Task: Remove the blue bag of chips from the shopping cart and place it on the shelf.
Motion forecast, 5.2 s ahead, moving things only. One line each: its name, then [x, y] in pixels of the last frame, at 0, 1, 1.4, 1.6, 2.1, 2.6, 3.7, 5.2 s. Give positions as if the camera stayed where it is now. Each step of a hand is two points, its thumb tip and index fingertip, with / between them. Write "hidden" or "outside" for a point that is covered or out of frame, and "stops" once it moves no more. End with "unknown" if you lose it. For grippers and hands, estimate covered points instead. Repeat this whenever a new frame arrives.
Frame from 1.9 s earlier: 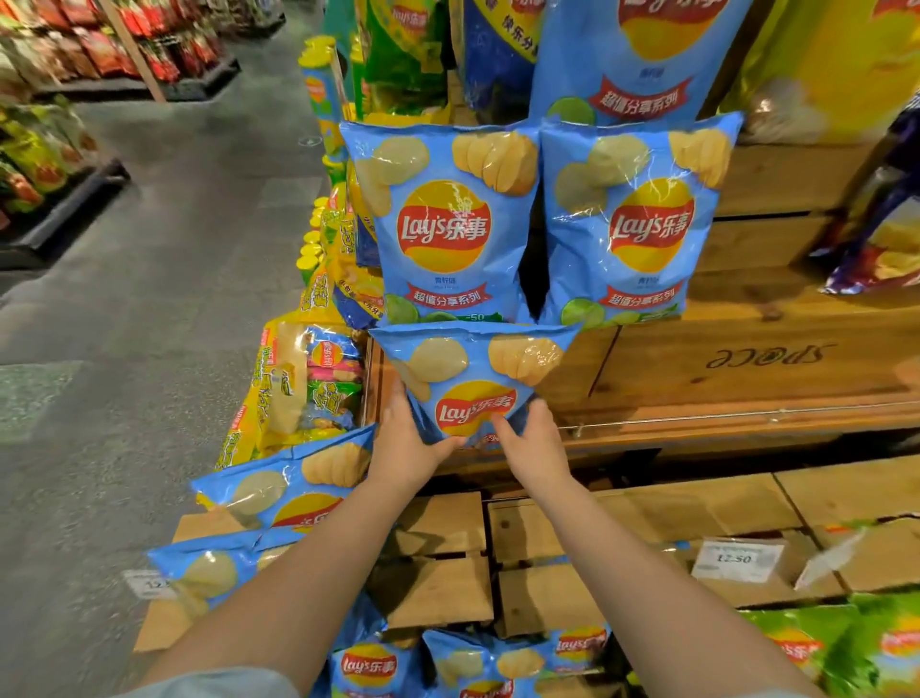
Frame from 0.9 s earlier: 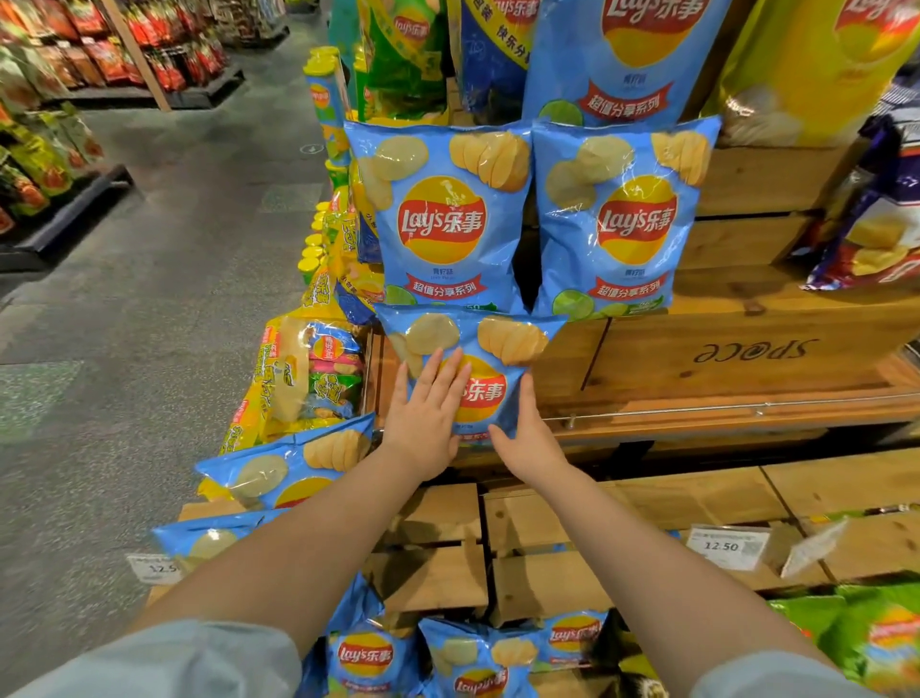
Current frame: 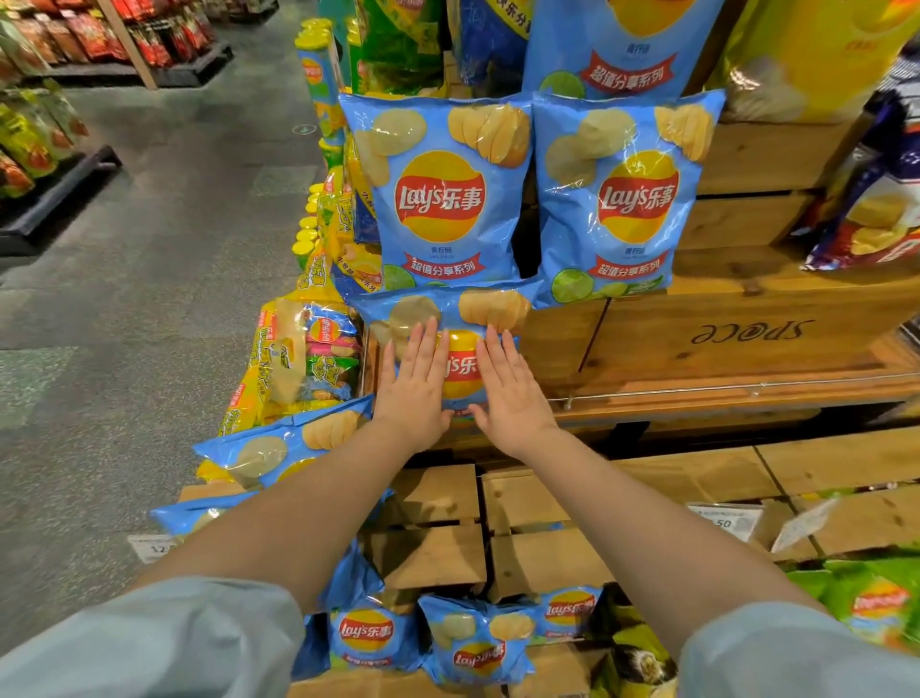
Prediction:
left hand: [457, 397]/[439, 326] [494, 477]/[480, 388] [715, 619]/[735, 510] outside outside outside outside outside
right hand: [466, 398]/[483, 331] [503, 474]/[540, 407] [704, 627]/[790, 547] outside outside outside outside outside

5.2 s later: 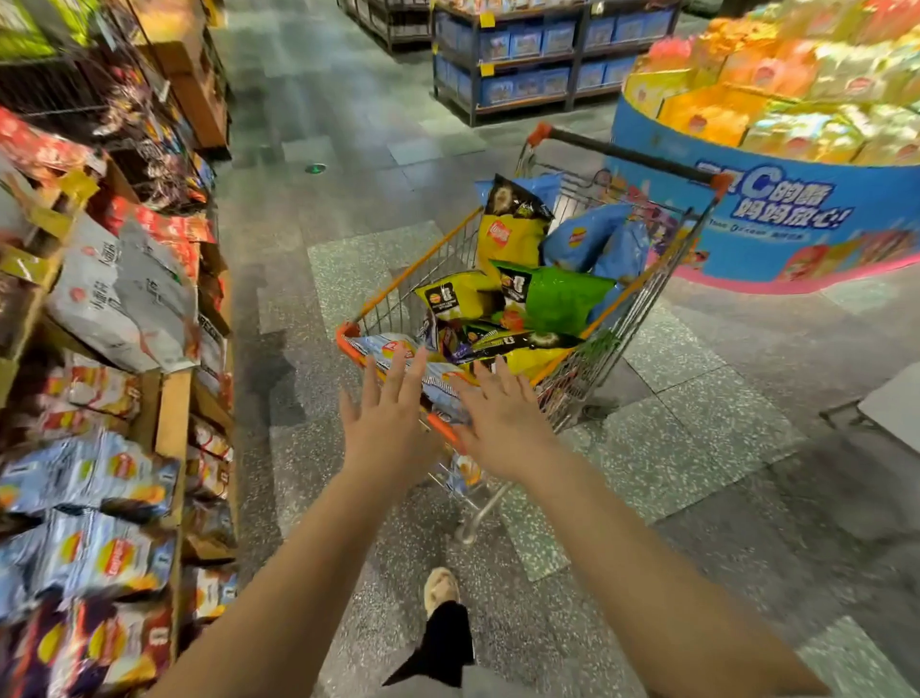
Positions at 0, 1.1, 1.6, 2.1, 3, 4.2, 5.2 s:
pale blue striped Lay's bag: [385, 355] [385, 355] [385, 355] [385, 355] [380, 260] hidden [449, 254]
left hand: [436, 416]/[416, 339] [380, 317]/[338, 267] [390, 332]/[352, 289] [385, 353]/[342, 311] [416, 321]/[338, 296] [461, 270]/[424, 227] [546, 222]/[525, 175]
right hand: [449, 414]/[451, 366] [404, 337]/[368, 291] [429, 363]/[378, 333] [420, 358]/[372, 347] [375, 279]/[364, 232] [423, 279]/[410, 266] [550, 246]/[563, 208]

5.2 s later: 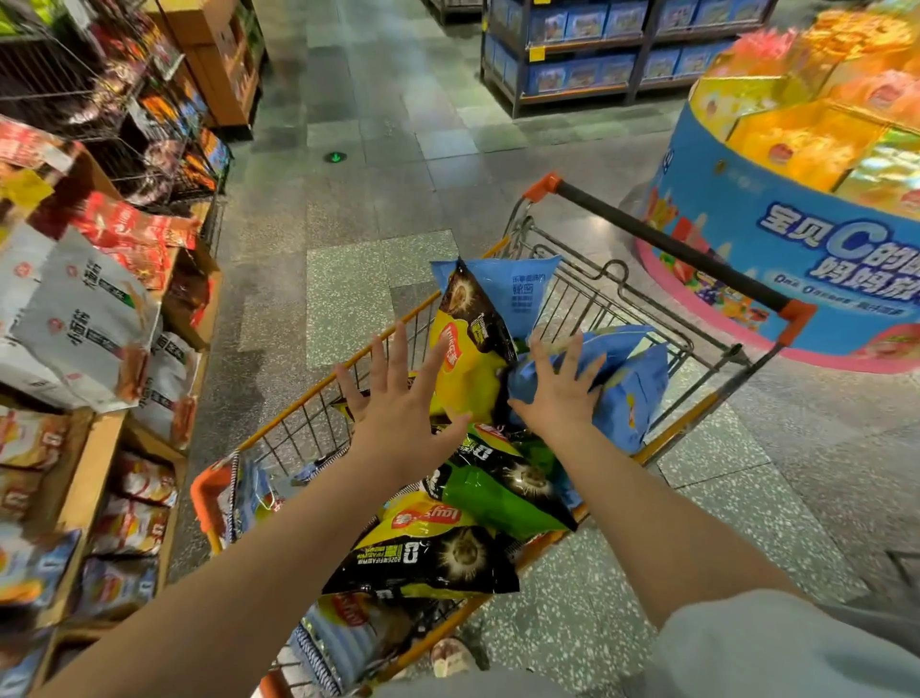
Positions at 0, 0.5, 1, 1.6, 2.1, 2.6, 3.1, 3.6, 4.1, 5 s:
blue Lay's lime chip bag: [575, 367] [575, 363] [548, 342] [430, 308] [245, 348] outside outside hidden hidden hidden
left hand: [472, 409]/[445, 330] [482, 417]/[462, 335] [462, 425]/[427, 296] [352, 446]/[271, 297] [169, 524]/[15, 428] outside outside unknown
right hand: [507, 395]/[537, 336] [563, 378]/[551, 360] [603, 263]/[597, 235] [434, 147]/[428, 139] [202, 175]/[158, 224] outside outside unknown

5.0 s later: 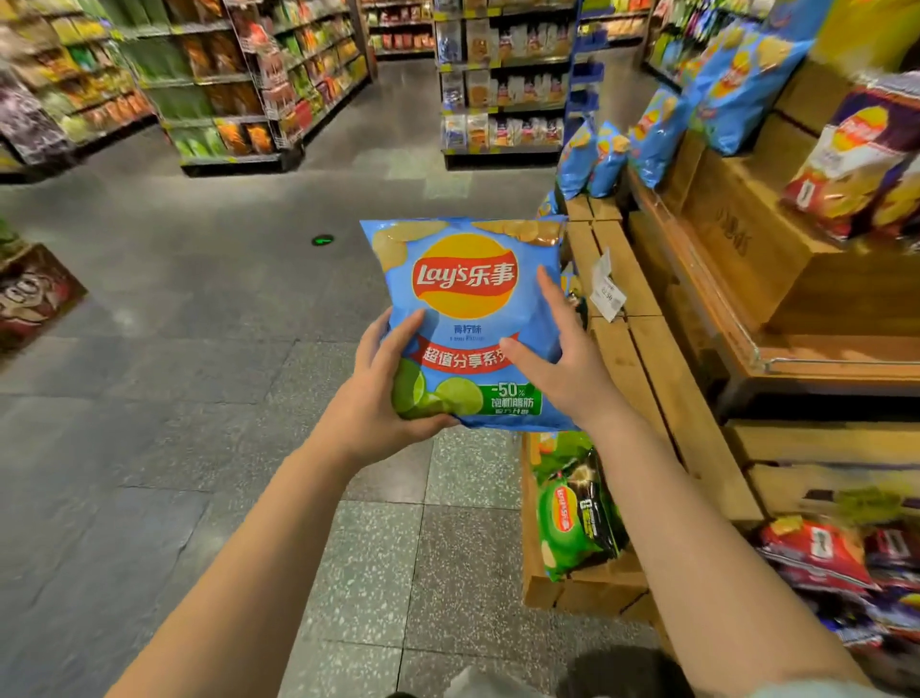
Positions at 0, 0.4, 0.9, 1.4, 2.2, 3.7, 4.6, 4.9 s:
blue Lay's lime chip bag: [469, 319] [434, 235] [460, 152] [522, 108] [567, 99] [610, 125] [608, 163] [607, 165]
left hand: [448, 423]/[431, 326] [413, 298]/[400, 226] [437, 198]/[435, 131] [498, 146]/[504, 98] [537, 126]/[553, 84] [595, 131]/[614, 121] [591, 163]/[613, 152] [596, 163]/[612, 156]
right hand: [500, 344]/[529, 273] [448, 241]/[472, 196] [470, 158]/[495, 124] [531, 113]/[553, 87] [573, 105]/[605, 90] [600, 133]/[626, 117] [591, 172]/[609, 177] [586, 174]/[608, 175]

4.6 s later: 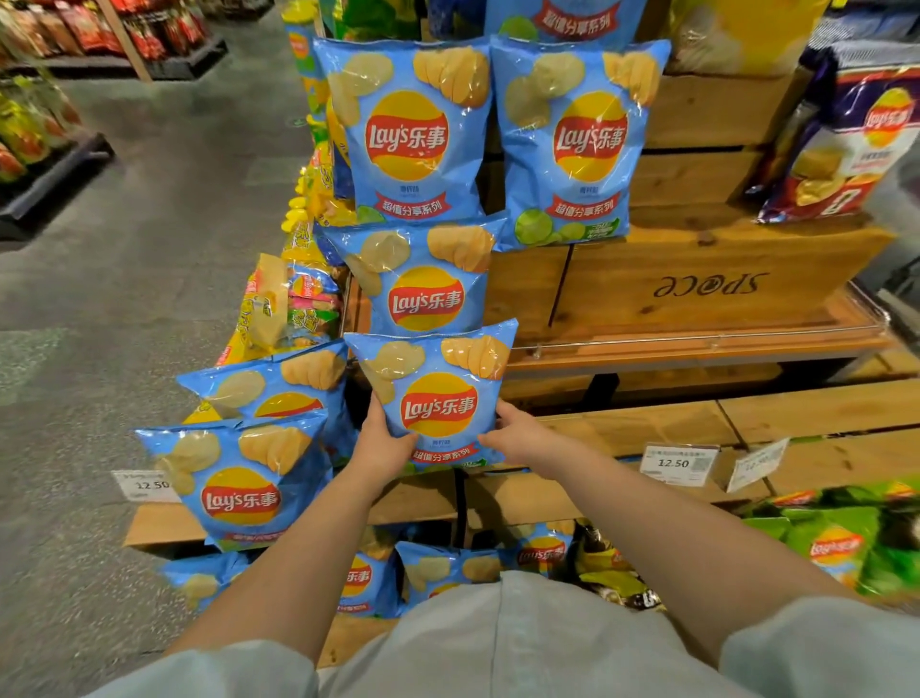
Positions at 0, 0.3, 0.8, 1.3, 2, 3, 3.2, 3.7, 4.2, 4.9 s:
blue Lay's lime chip bag: [436, 399] [429, 401] [425, 415] [435, 415] [437, 412] [437, 399] [435, 420] stops
left hand: [421, 434]/[394, 381] [404, 424]/[375, 387] [400, 426]/[373, 395] [409, 437]/[373, 402] [432, 456]/[415, 385] [451, 426]/[430, 356] [435, 348]/[411, 281] [435, 325]/[388, 253] [477, 334]/[451, 249] [817, 577]/[818, 451]
right hand: [476, 439]/[477, 405] [471, 451]/[467, 406] [460, 464]/[460, 415] [463, 450]/[483, 400] [456, 460]/[466, 390] [458, 427]/[470, 380] [438, 349]/[449, 297] [455, 326]/[452, 272] [473, 314]/[512, 264] [856, 578]/[906, 509]

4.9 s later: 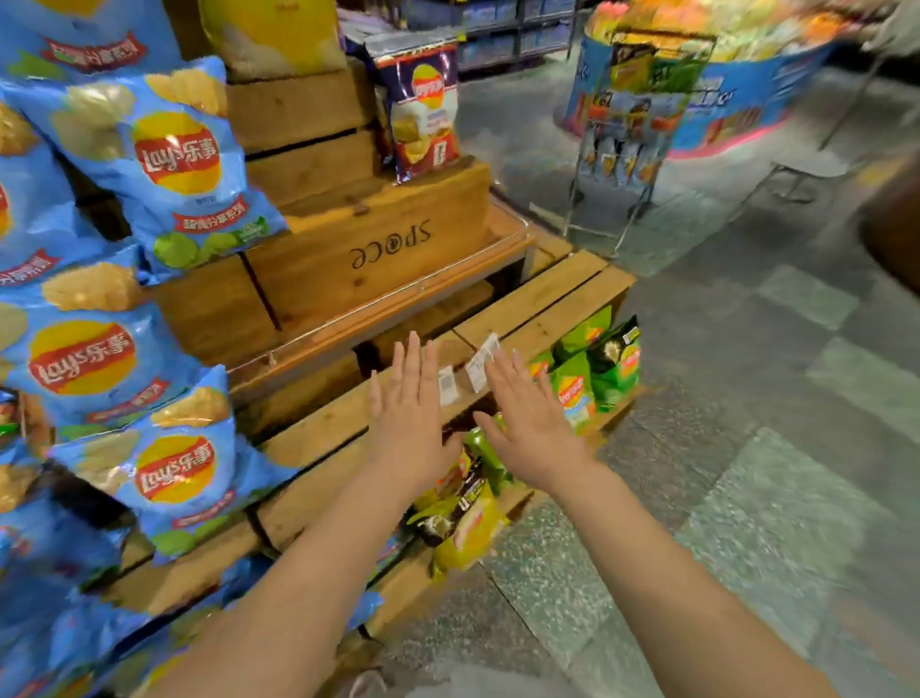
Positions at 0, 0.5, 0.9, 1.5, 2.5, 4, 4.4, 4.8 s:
left hand: [466, 416]/[417, 333] [763, 480]/[754, 380] [839, 384]/[823, 301] [856, 254]/[867, 201] [819, 153]/[811, 128] [720, 63]/[711, 50] [704, 51]/[698, 38] [694, 60]/[686, 46]
right hand: [475, 403]/[487, 345] [804, 475]/[752, 416] [858, 382]/[824, 375] [884, 245]/[888, 217] [843, 154]/[834, 141] [730, 75]/[721, 65] [716, 55]/[707, 50] [699, 62]/[692, 48]

